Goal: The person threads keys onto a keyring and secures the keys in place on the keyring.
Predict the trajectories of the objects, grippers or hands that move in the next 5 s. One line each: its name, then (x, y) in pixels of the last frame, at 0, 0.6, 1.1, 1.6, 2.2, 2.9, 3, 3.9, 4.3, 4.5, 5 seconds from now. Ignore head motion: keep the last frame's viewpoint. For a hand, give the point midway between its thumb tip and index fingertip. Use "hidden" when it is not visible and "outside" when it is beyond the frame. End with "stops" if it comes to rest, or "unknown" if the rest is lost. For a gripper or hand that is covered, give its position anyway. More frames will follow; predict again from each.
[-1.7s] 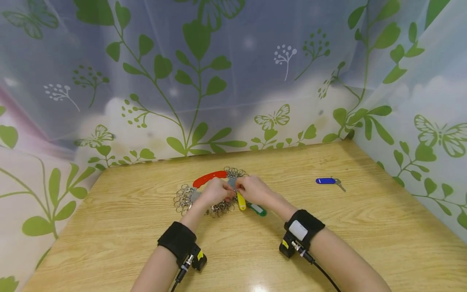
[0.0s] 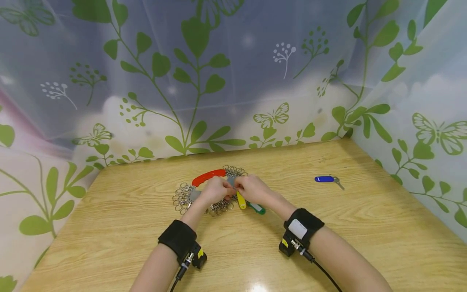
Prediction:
key with yellow tag: (241, 200) (240, 199) (239, 199) (241, 202) (246, 213) stops
key with blue tag: (327, 179) (327, 179) (327, 179) (327, 179) (327, 179) (327, 179) (327, 179) (327, 179) (327, 179) (320, 180) (317, 182)
left hand: (235, 191) (236, 192) (235, 191) (234, 189) (229, 197) (224, 206) stops
right hand: (236, 187) (236, 187) (236, 188) (239, 190) (241, 200) (246, 191) (249, 190) (296, 169) (321, 169) (323, 172) (322, 174)

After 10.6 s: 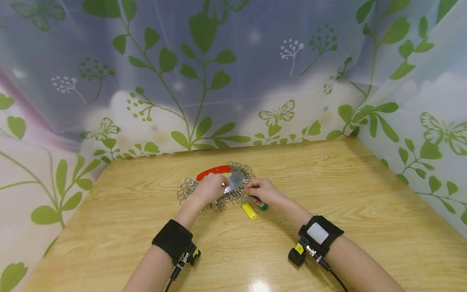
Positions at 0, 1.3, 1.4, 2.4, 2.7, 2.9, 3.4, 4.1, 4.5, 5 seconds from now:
key with blue tag: (255, 198) (254, 198) (253, 198) hidden hidden hidden hidden hidden (246, 201) (240, 198)
left hand: (227, 184) (224, 185) (226, 184) (218, 188) (222, 189) (223, 190) (227, 192) stops
right hand: (244, 189) (243, 190) (243, 190) (239, 189) (239, 189) (239, 189) (239, 188) (239, 189) (236, 191) (232, 186)

